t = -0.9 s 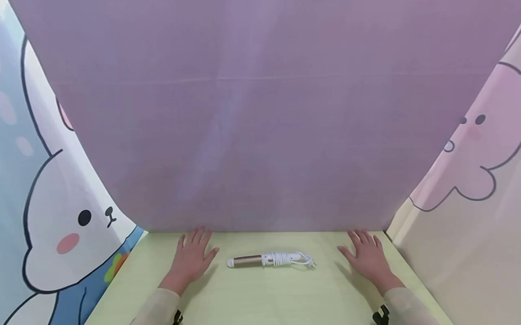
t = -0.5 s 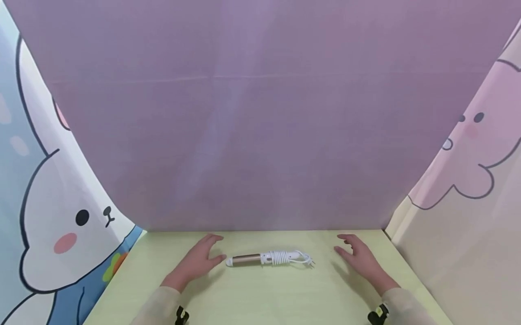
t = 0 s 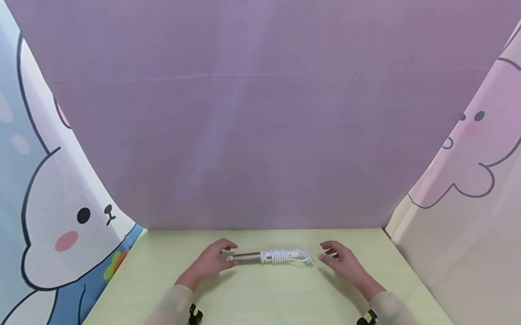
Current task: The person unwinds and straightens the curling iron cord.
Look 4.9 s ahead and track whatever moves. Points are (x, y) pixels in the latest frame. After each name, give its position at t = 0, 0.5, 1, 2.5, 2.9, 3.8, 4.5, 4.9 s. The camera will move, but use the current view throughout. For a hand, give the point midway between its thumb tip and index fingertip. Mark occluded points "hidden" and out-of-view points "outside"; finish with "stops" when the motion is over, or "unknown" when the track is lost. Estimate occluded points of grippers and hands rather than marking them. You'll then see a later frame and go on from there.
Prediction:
right hand: (319, 251) (307, 257) (304, 257) (305, 253) (304, 252) (304, 251) (302, 249) (301, 247)

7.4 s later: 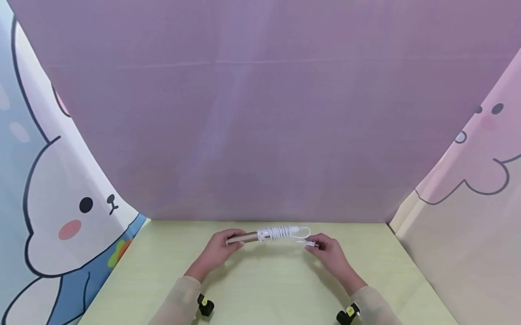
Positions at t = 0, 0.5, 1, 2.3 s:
right hand: (305, 245) (303, 248) (308, 231) (305, 253)

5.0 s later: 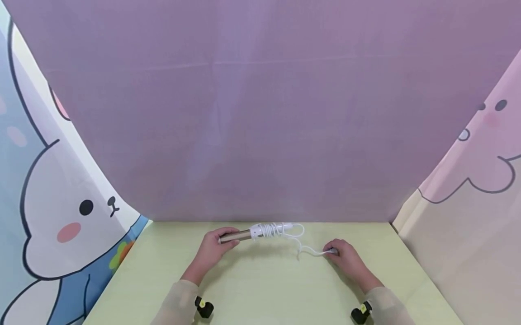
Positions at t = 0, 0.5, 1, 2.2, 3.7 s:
right hand: (324, 254) (325, 252) (312, 243) (294, 247) (299, 253)

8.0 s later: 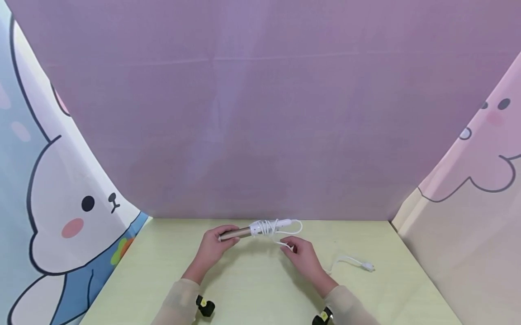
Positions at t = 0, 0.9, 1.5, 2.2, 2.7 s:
right hand: (279, 246) (290, 231) (295, 222) (293, 238) (287, 251)

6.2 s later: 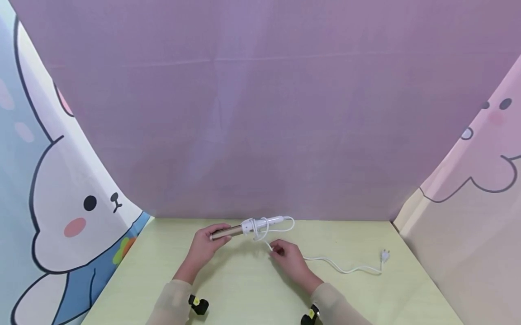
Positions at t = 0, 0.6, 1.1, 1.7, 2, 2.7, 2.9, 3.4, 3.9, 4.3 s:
white and rose-gold corded curling iron: (248, 227) (245, 227) (245, 232) (246, 237) (246, 238) (247, 237) (246, 234) (244, 233) (244, 235) (246, 239)
right hand: (268, 251) (267, 254) (272, 238) (280, 223) (284, 221) (285, 244) (282, 252) (277, 261) (282, 247) (292, 227)

